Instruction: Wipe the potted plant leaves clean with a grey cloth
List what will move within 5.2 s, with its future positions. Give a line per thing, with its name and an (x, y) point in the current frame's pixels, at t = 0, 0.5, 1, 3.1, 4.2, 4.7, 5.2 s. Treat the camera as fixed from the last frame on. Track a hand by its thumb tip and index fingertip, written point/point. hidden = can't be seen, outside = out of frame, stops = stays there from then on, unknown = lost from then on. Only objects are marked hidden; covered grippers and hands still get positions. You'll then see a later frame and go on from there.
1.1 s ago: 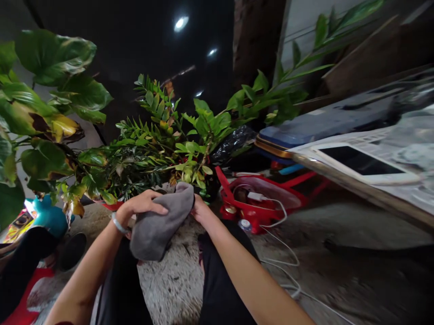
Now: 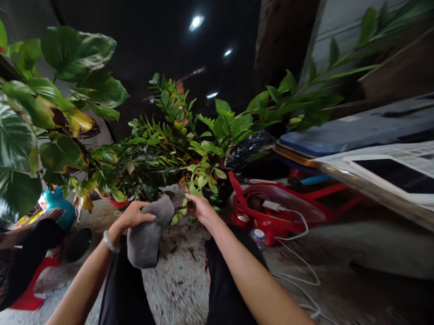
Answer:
grey cloth: (147, 235) (137, 206) (120, 188) (147, 172) (124, 211) (118, 206) (152, 183)
left hand: (156, 216)/(155, 213) (133, 192)/(130, 193) (116, 183)/(114, 182) (122, 199)/(121, 201) (128, 203)/(129, 205) unknown
right hand: (184, 196)/(186, 198) (184, 196)/(186, 198) (182, 196)/(184, 199) (147, 183)/(150, 183) (123, 202)/(124, 207) (118, 207)/(123, 208) (154, 181)/(154, 185)

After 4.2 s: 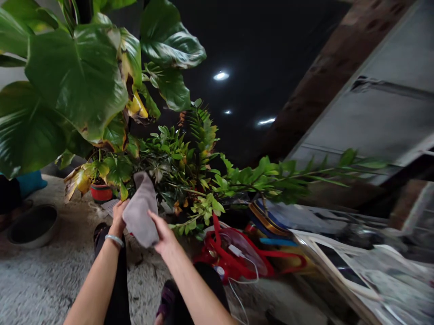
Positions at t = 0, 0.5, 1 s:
grey cloth: (142, 211) (138, 204) (192, 197)
right hand: (144, 201)/(140, 206) (143, 207)/(140, 207) (198, 197)/(191, 199)

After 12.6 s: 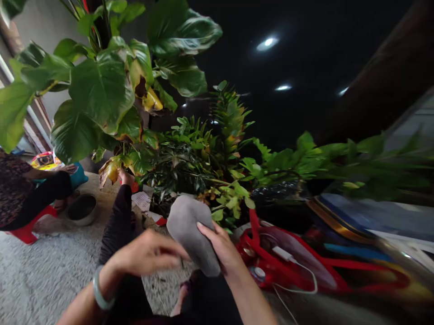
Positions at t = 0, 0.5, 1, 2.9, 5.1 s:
grey cloth: (192, 232) (167, 221) (164, 211) (172, 211) (187, 170)
left hand: (180, 261)/(188, 260) (154, 188)/(154, 182) unknown
right hand: (197, 217)/(195, 215) (171, 207)/(169, 205) (166, 202)/(164, 201) (178, 210)/(176, 209) (189, 176)/(187, 175)

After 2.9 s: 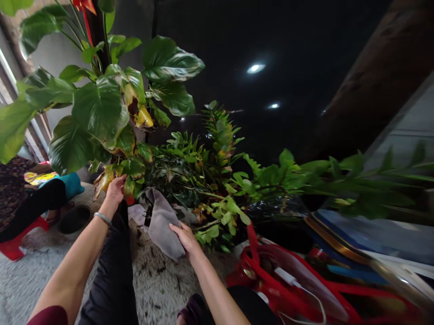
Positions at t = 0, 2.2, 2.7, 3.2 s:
grey cloth: (163, 225) (176, 183) (155, 192) (162, 200)
right hand: (169, 224)/(168, 222) (178, 190)/(177, 188) (161, 191)/(160, 187) (168, 198)/(167, 191)

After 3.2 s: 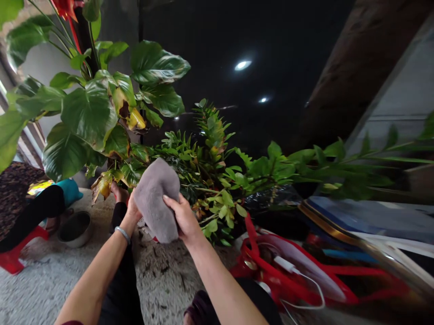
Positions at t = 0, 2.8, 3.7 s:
grey cloth: (158, 199) (154, 198) (162, 222)
right hand: (163, 196)/(162, 190) (159, 203)/(158, 200) (168, 217)/(167, 212)

